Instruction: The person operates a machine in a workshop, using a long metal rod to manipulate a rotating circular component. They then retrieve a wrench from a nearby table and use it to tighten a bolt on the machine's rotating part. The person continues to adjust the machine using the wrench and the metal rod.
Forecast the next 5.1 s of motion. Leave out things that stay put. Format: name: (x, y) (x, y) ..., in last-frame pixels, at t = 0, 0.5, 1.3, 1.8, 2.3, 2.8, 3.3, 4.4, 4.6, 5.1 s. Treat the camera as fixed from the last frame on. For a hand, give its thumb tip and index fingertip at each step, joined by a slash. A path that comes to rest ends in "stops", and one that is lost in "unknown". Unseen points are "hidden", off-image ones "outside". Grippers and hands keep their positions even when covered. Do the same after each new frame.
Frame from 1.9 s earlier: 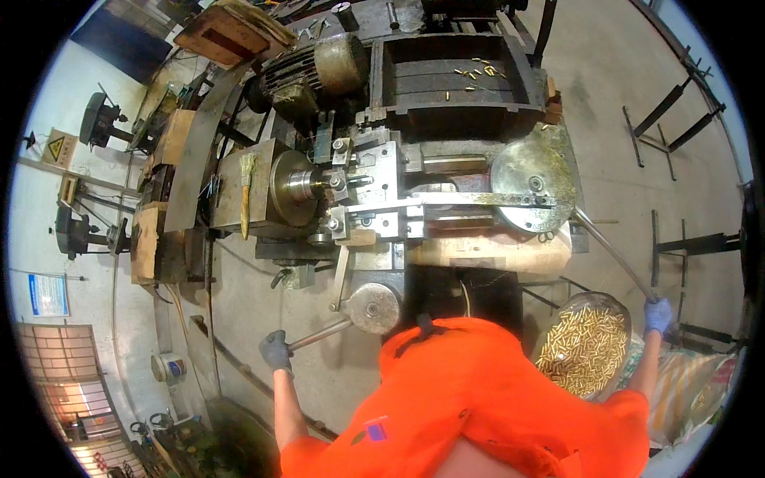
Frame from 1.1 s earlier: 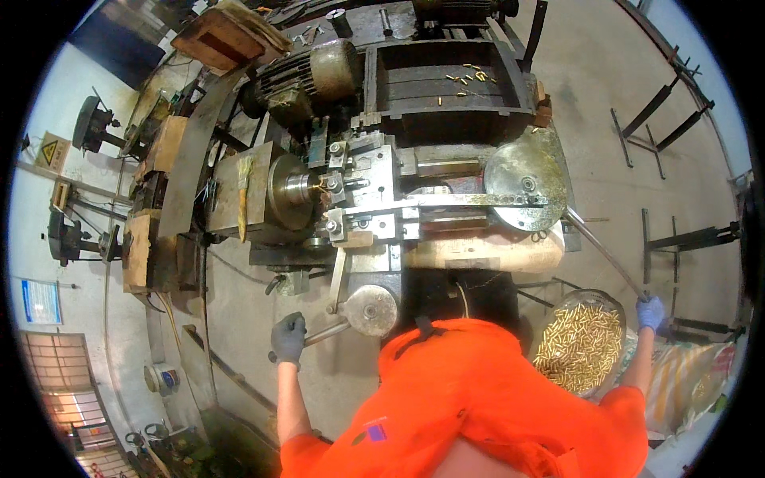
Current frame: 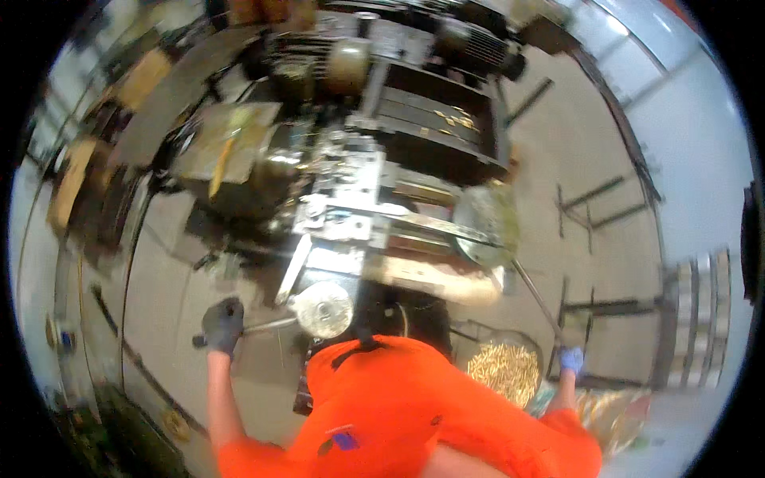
long steel lever rod on large disc: (541, 307) (536, 318) (536, 313) (537, 316) (532, 322) (526, 327) (522, 326) (526, 332) (522, 331) (533, 297)
short steel lever with black knob and round hub: (261, 326) (254, 325) (257, 326) (260, 326) (253, 326) (251, 324) (249, 324) (253, 325) (249, 325) (228, 328)
left hand: (240, 305)/(238, 304) (246, 302)/(245, 294) (251, 300)/(248, 294) (253, 300)/(248, 294) (247, 300)/(246, 293) (247, 298)/(245, 295) (244, 298)/(244, 292) (249, 297)/(246, 291) (247, 299)/(245, 292) (202, 313)/(199, 307)
right hand: (562, 346)/(569, 352) (555, 352)/(562, 357) (556, 355)/(561, 361) (553, 351)/(561, 363) (547, 362)/(555, 368) (541, 367)/(550, 373) (540, 370)/(546, 375) (534, 377)/(539, 383) (528, 364)/(535, 372) (540, 308)/(546, 306)

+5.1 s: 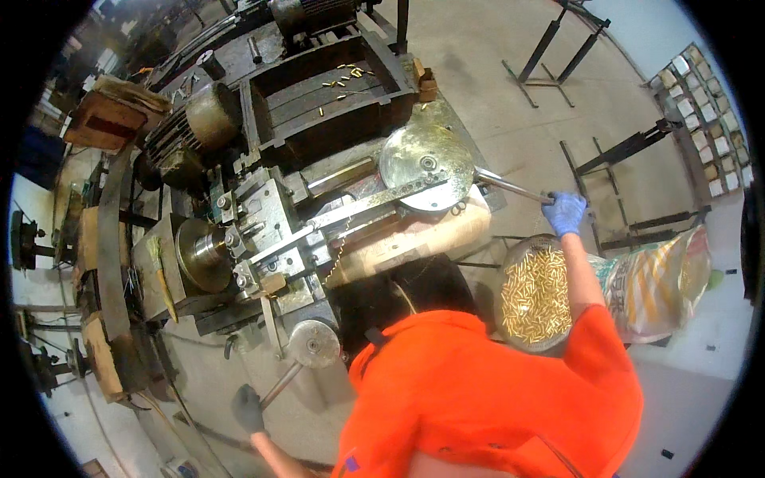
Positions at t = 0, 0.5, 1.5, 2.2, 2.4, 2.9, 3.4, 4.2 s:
long steel lever rod on large disc: (532, 196) (522, 138) (541, 137) stops
left hand: (251, 389)/(247, 385) (251, 395)/(252, 391) (251, 396)/(253, 394) (247, 393)/(247, 390) (224, 374)/(219, 366) (447, 174)/(422, 180) (431, 186)/(428, 185) (442, 180)/(428, 182)
right hand: (546, 203)/(551, 197) (526, 131)/(536, 127) (474, 172)/(453, 173) (475, 167)/(457, 171) (476, 166)/(456, 169) (465, 169)/(444, 170) stops

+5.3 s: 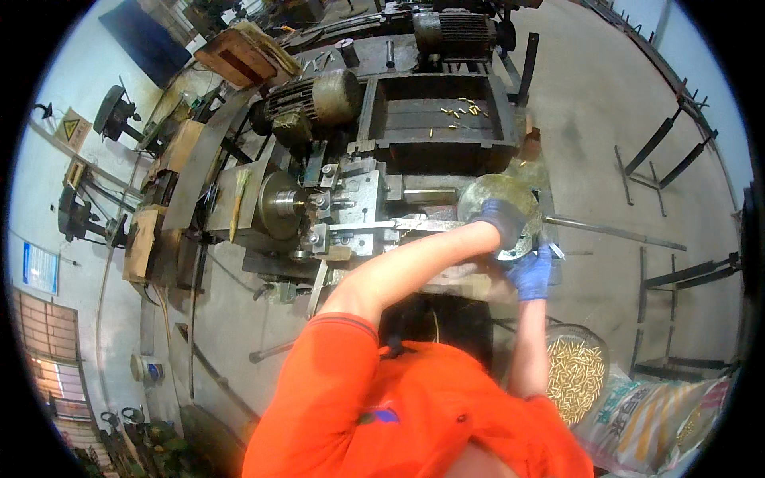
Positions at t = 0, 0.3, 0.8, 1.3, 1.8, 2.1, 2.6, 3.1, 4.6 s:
left hand: (505, 236)/(505, 232) (506, 233)/(507, 231) (491, 235)/(500, 233) (492, 225)/(493, 217) (497, 236)/(493, 232) (513, 235)/(494, 230) (498, 235)/(497, 229) (483, 236)/(488, 233) (264, 326)/(264, 322)
right hand: (542, 234)/(523, 222) (542, 234)/(523, 221) (537, 234)/(522, 221) (534, 235)/(520, 224) (532, 232)/(518, 223) (529, 234)/(514, 225) (531, 232)/(514, 220) (531, 233)/(518, 220) (580, 255)/(579, 253)

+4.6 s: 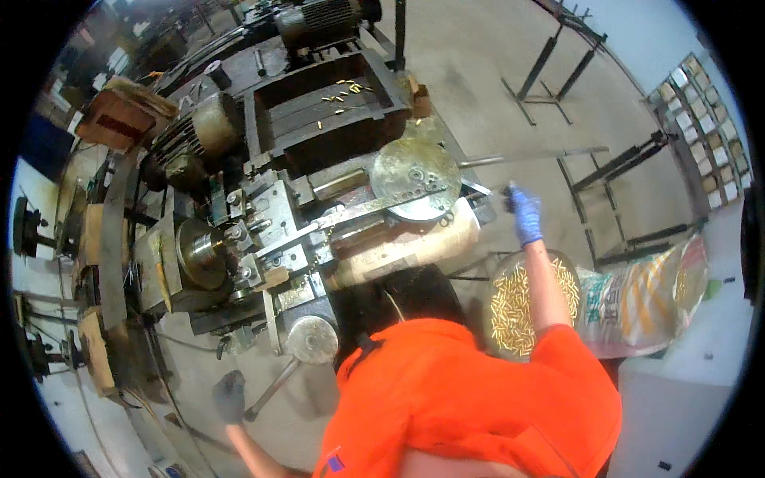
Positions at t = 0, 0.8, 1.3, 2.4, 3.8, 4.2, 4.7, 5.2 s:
long steel lever rod on large disc: (535, 155) (513, 145) (515, 137) (538, 170) (545, 185) (538, 195) (540, 213) (542, 217)
short steel lever with black knob and round hub: (273, 388) (282, 385) (294, 398) (318, 416) (315, 413) (312, 395) stops
left hand: (239, 377)/(237, 374) (250, 388)/(257, 395) (269, 409)/(278, 419) (303, 435)/(316, 441) (300, 431)/(315, 439) (314, 397)/(313, 402) (324, 393)/(318, 396) (325, 391)/(320, 393)
right hand: (508, 186)/(506, 185) (511, 151)/(519, 132) (523, 138)/(530, 121) (559, 168)/(564, 158) (573, 186)/(581, 177) (573, 201)/(582, 200) (576, 228)/(582, 226) (585, 240)/(591, 240)

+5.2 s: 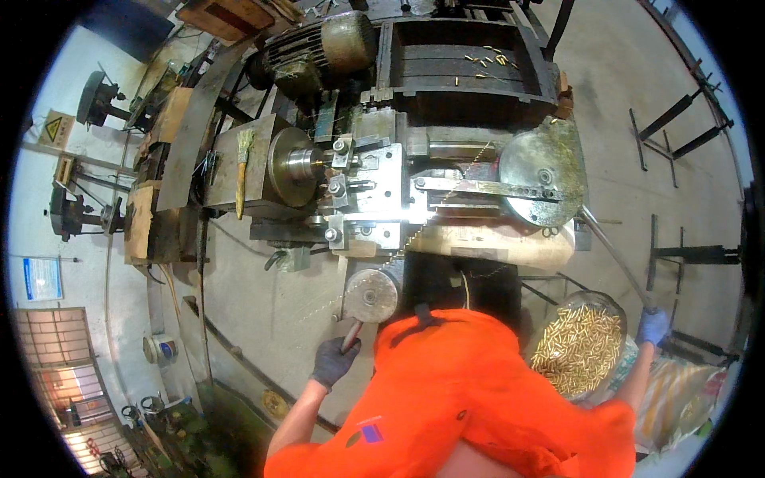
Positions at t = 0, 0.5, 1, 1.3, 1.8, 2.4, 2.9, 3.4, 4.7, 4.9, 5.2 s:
long steel lever rod on large disc: (622, 265) (620, 271) (614, 272) (615, 274) (618, 275) (619, 273) (619, 275) (613, 283) stops
right hand: (647, 309)/(652, 312) (643, 318)/(651, 320) (640, 317)/(645, 321) (640, 317)/(645, 322) (641, 322)/(646, 326) (641, 319)/(646, 324) (639, 322)/(643, 328) (631, 328)/(639, 333) (629, 336)/(634, 340) stops

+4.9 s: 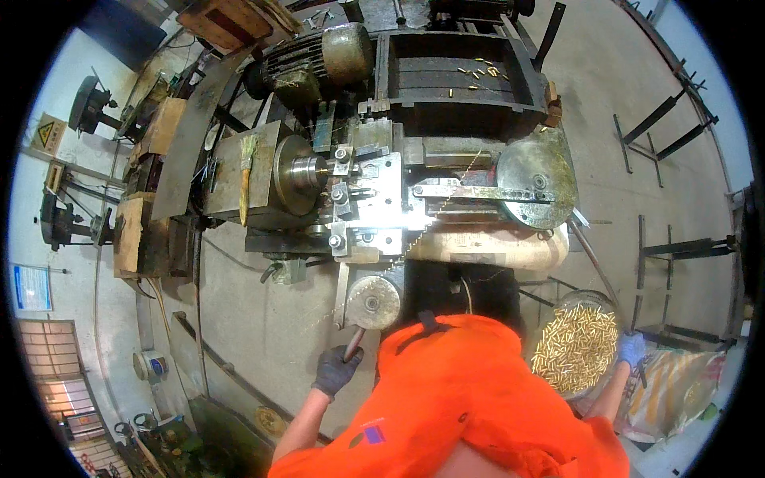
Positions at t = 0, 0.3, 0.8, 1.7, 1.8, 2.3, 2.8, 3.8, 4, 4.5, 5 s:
long steel lever rod on large disc: (604, 281) (604, 282) (598, 290) (609, 162) (609, 158) (609, 161) (614, 168) (595, 275) (592, 274) (620, 183) (629, 182)
short steel lever with black knob and round hub: (351, 347) (351, 347) (353, 347) (339, 374) (337, 376) (352, 371) (323, 325) (312, 285) (309, 286) (323, 280) (320, 279)
left hand: (362, 353)/(354, 355) (362, 353)/(354, 355) (362, 354)/(354, 355) (306, 390)/(313, 390) (305, 390)/(312, 391) (312, 379)/(322, 385) (264, 302)/(271, 313) (255, 238)/(258, 238) (255, 240)/(258, 240) (272, 235)/(273, 234) (269, 237)/(268, 234)
right hand: (625, 333)/(632, 337) (623, 333)/(630, 339) (613, 340)/(618, 346) (607, 157)/(615, 152) (606, 156)/(613, 150) (611, 155)/(618, 147) (614, 166)/(621, 165) (595, 288)/(606, 298) (594, 289)/(604, 297) (618, 185)/(625, 185) (450, 199)/(452, 182)

